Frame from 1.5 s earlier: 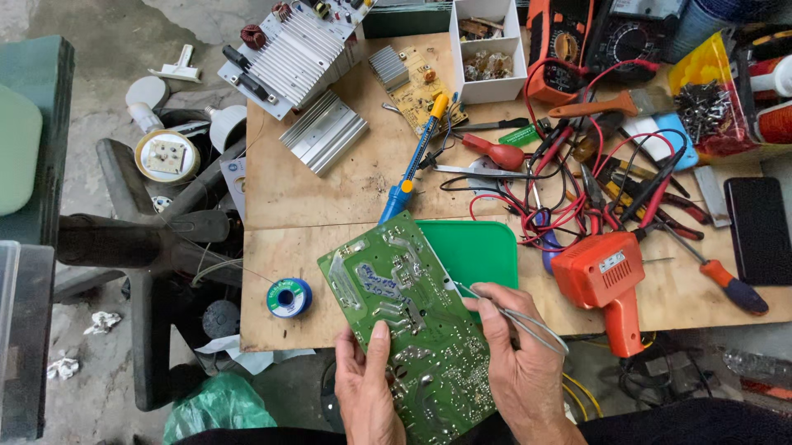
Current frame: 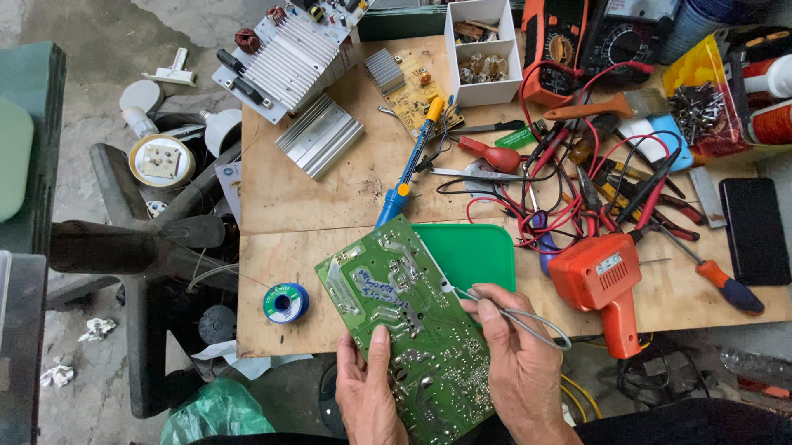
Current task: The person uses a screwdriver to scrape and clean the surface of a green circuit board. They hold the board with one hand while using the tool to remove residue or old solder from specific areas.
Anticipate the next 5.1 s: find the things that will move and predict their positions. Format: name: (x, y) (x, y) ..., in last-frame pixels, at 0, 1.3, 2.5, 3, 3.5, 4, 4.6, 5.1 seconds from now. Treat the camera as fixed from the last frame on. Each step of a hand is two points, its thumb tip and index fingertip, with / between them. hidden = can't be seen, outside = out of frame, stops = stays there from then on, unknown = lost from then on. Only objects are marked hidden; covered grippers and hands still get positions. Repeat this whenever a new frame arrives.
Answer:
metal tweezers: (516, 318) (514, 321) (474, 330) (453, 334) (428, 342) (429, 335) (438, 332) (439, 326)
left hand: (378, 332)/(365, 314) (379, 332)/(363, 315) (379, 333)/(365, 313) (378, 333)/(363, 311) (379, 334)/(362, 316) (397, 334)/(362, 312) stops
right hand: (489, 308)/(475, 291) (488, 311)/(472, 297) (443, 326)/(440, 311) (428, 331)/(423, 316) (418, 336)/(409, 318) (427, 342)/(413, 313) (422, 333)/(413, 313) (429, 337)/(421, 322)

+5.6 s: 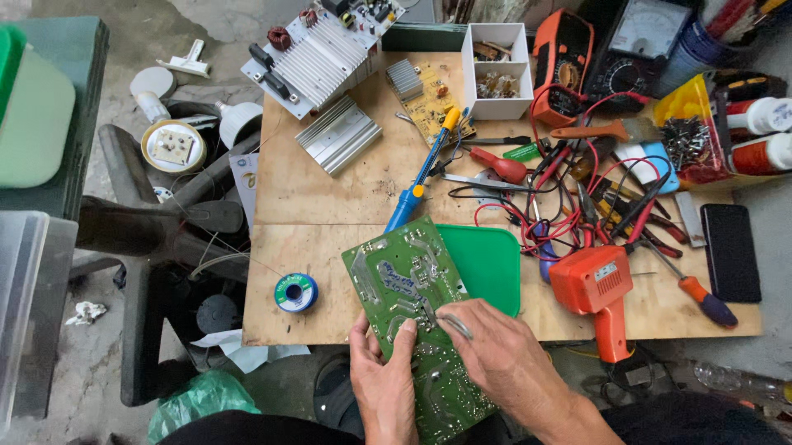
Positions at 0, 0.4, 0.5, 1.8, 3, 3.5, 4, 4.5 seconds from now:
metal tweezers: (454, 325) (456, 325) (456, 319) (546, 255) (528, 297) stops
left hand: (407, 324)/(374, 307) (415, 321)/(379, 306) (415, 321)/(390, 308) (417, 321)/(397, 308) (417, 320)/(355, 328) (419, 321)/(397, 312) (417, 319)/(396, 306) (415, 319)/(389, 315)
right hand: (445, 332)/(439, 316) (443, 329)/(438, 321) (443, 326)/(440, 320) (553, 286)/(558, 288) (434, 183)/(439, 187) (506, 183)/(496, 172) (504, 265)/(495, 255) (486, 257)/(482, 257)

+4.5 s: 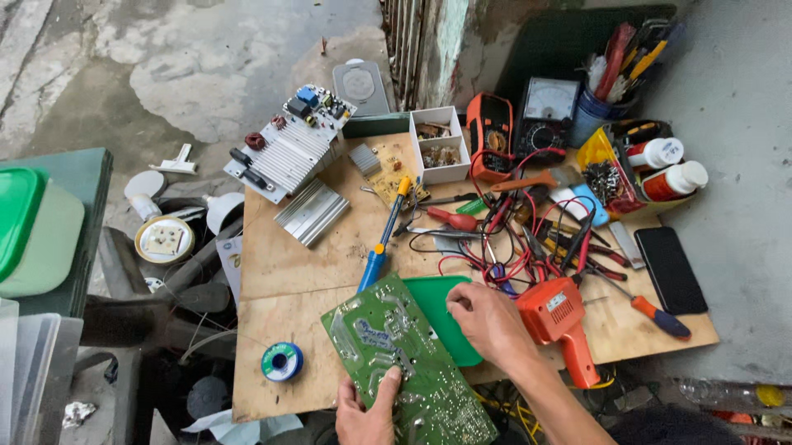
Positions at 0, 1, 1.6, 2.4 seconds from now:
blue and yellow desoldering pump: (386, 235) (383, 238) (411, 187) (534, 199)
right hand: (450, 305)/(448, 305) (406, 245)/(385, 246) (422, 192)/(423, 201) (543, 209)/(547, 204)

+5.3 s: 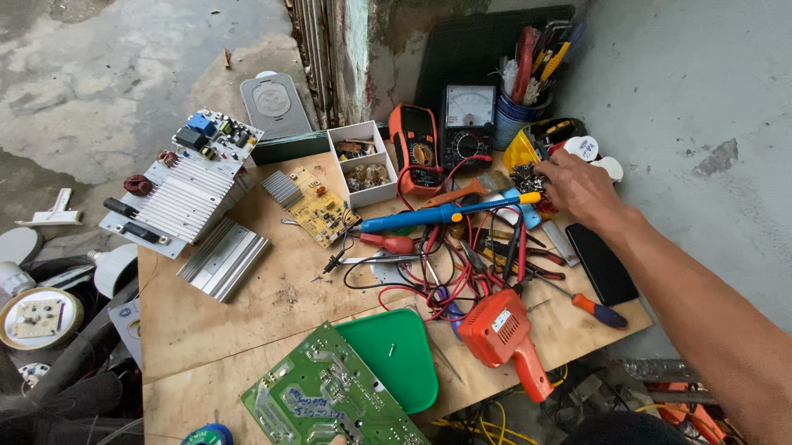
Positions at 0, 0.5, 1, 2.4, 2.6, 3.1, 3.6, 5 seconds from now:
green circuit board: hidden hidden (349, 426) (352, 442) stops
right hand: (547, 186)/(537, 172) (538, 179)/(536, 178) (489, 238)/(486, 236) (403, 369)/(401, 358) (406, 367)/(412, 369) (365, 427)/(366, 428) (359, 424)/(363, 420) (345, 424)/(366, 424)

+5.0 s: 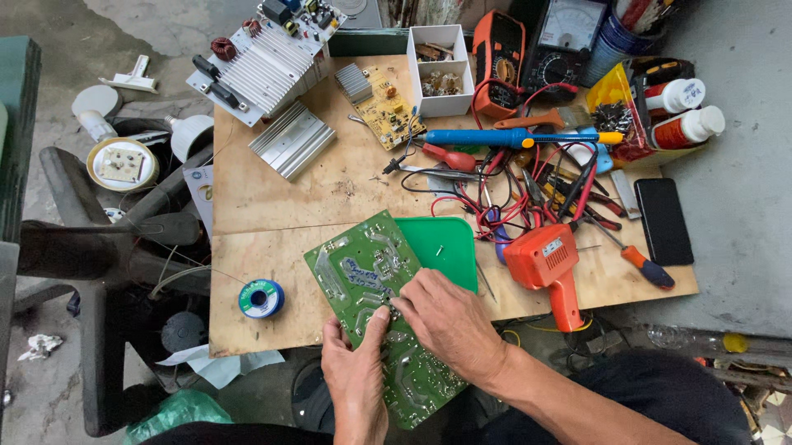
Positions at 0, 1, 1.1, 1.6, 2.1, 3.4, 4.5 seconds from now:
right hand: (392, 300)/(411, 305) (403, 307)/(411, 305) (402, 307)/(411, 304) (405, 302)/(409, 297) (402, 302)/(408, 299) (397, 302)/(412, 307) (641, 269)/(651, 240)

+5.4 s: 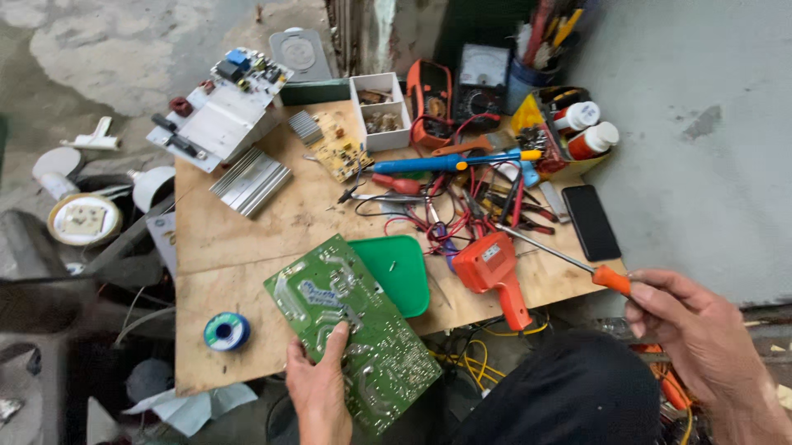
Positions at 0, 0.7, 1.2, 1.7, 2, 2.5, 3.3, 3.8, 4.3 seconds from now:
orange and dark blue screwdriver: (610, 279) (433, 300) (407, 302) (409, 298) (406, 299) (400, 305) (363, 308) stops
right hand: (636, 290)/(629, 283) (452, 289)/(463, 272) (419, 290)/(435, 276) (422, 283)/(437, 271) (418, 287)/(434, 272) (412, 299)/(419, 279) (348, 302)/(372, 290) (356, 319)/(339, 298) (352, 337)/(341, 286)

